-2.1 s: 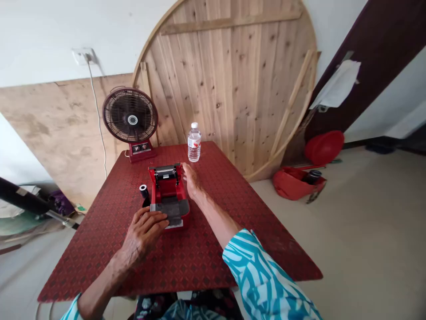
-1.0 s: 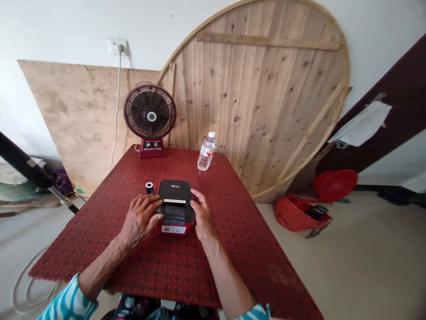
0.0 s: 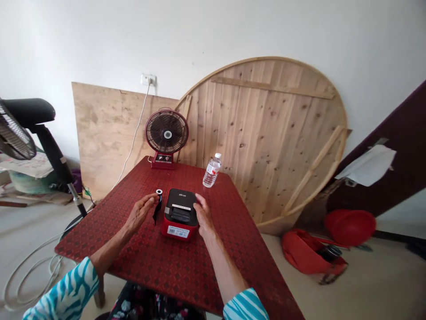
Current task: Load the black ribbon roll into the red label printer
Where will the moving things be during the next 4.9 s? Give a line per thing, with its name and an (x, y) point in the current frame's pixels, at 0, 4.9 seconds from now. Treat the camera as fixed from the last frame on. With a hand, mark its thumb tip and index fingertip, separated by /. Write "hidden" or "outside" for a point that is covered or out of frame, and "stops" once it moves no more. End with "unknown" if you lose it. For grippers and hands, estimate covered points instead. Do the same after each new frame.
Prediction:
left hand: (155, 198)/(160, 196) (164, 201)/(164, 196)
right hand: (193, 204)/(193, 194) (240, 202)/(234, 191)

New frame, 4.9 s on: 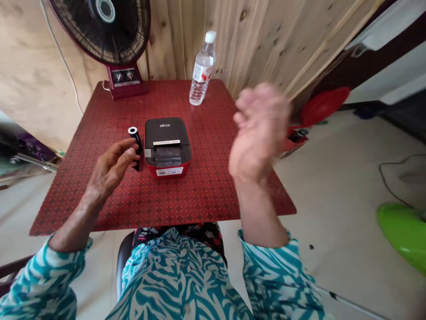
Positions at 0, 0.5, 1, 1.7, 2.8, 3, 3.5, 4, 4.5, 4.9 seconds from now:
black ribbon roll: (134, 140) (134, 140) (134, 140) (134, 140) (134, 140) (134, 140) (134, 140) (127, 129) (162, 142) (165, 143)
black ribbon roll: hidden hidden (166, 143) (165, 139) (113, 117) (101, 138) (112, 145) (108, 142) stops
left hand: (135, 150)/(135, 141) (150, 150)/(145, 141) (149, 153)/(146, 139) (160, 140)/(164, 141) (117, 120)/(114, 109) (108, 140)/(102, 134) (121, 137)/(122, 127) (133, 130)/(125, 122) (163, 142)/(166, 138) (169, 137)/(170, 135)
right hand: (255, 110)/(243, 95) (190, 134)/(184, 131) (190, 136)/(183, 133) (188, 136)/(182, 132) stops

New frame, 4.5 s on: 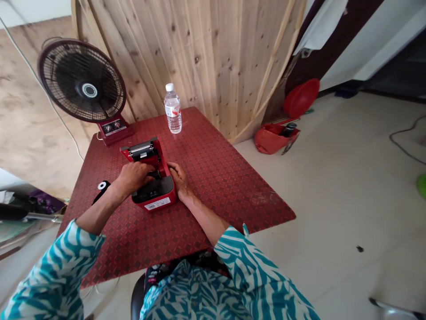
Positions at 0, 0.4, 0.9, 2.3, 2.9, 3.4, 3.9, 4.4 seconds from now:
left hand: (151, 178)/(154, 173) (152, 175)/(154, 171) (150, 190)/(153, 187) (151, 210)/(156, 203) (138, 202)/(133, 186) (128, 192)/(128, 181) (133, 192)/(131, 177) (134, 193)/(132, 177)
right hand: (170, 169)/(164, 165) (170, 169)/(164, 165) (170, 169)/(165, 165) (166, 152)/(157, 156) (166, 171)/(164, 163) (171, 173)/(167, 166) (171, 174)/(168, 170) (172, 176)/(169, 171)

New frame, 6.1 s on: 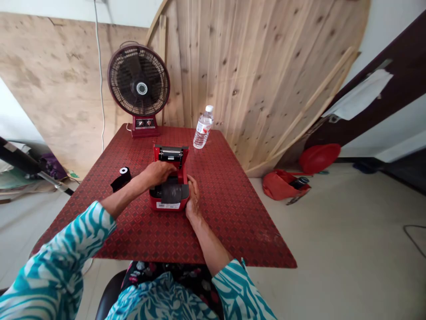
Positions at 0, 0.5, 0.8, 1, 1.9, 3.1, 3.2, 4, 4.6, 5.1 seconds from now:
black ribbon roll: (171, 178) (170, 176) (168, 168) (146, 152) (125, 174) (145, 162) stops
black ribbon roll: (125, 174) (125, 174) (125, 174) (125, 174) (125, 174) (170, 174) (170, 176) (173, 179) stops
left hand: (168, 172)/(176, 175) (171, 182)/(175, 180) (164, 170)/(171, 159) (146, 154)/(150, 145) (126, 176)/(128, 170) (168, 178)/(175, 176) (167, 179)/(174, 178) (172, 181)/(173, 184) (170, 198)/(174, 197) (168, 206)/(175, 198)
right hand: (190, 181)/(186, 176) (190, 181)/(185, 176) (189, 181)/(186, 176) (190, 182)/(186, 176) (190, 181)/(186, 176) (189, 180)/(185, 174) (189, 180)/(185, 174) (189, 180)/(185, 174) (191, 176)/(188, 170) (190, 160)/(186, 161)

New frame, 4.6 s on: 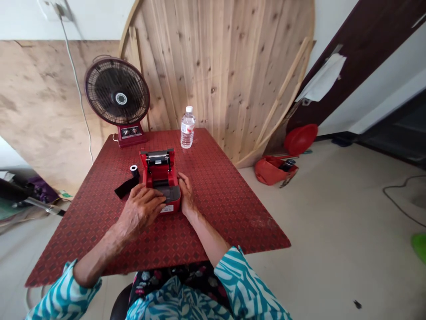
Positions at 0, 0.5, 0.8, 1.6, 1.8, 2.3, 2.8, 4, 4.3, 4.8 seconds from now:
black ribbon roll: (160, 183) (160, 183) (160, 183) (160, 183) (160, 183) (160, 183) (160, 183) (162, 179) (119, 164) (122, 178)
left hand: (163, 203)/(166, 201) (161, 210)/(167, 202) (159, 211)/(162, 197) (141, 191)/(140, 181) (145, 189)/(143, 179) (145, 190)/(146, 178) (145, 191)/(146, 178) (158, 183)/(164, 178) (121, 167)/(121, 156) (125, 176)/(125, 171)
right hand: (181, 178)/(178, 173) (176, 163)/(173, 164) (176, 180)/(177, 170) (180, 179)/(178, 172) (180, 181)/(177, 176) stops

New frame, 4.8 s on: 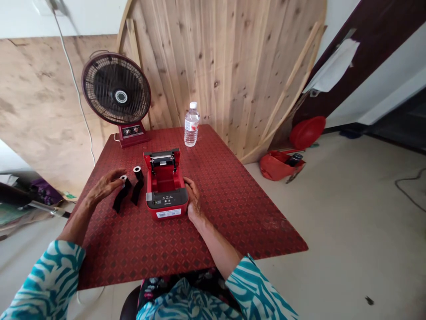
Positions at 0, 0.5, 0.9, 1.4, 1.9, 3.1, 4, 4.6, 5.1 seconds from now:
black ribbon roll: (138, 174) (138, 171) (156, 180) (166, 183) (170, 186) hidden hidden hidden hidden
left hand: (129, 179)/(128, 173) (135, 172)/(134, 167) (155, 184)/(154, 172) (168, 184)/(171, 184) (168, 207)/(167, 192) (162, 213)/(170, 210) (148, 200)/(153, 192) (150, 193)/(150, 180) (150, 195)/(150, 179)
right hand: (185, 185)/(182, 179) (185, 184)/(181, 178) (185, 183)/(181, 178) (185, 183)/(180, 177) (185, 184)/(181, 177) (183, 168)/(180, 172) (183, 181)/(182, 172) (186, 183)/(182, 178) (186, 184)/(182, 180)

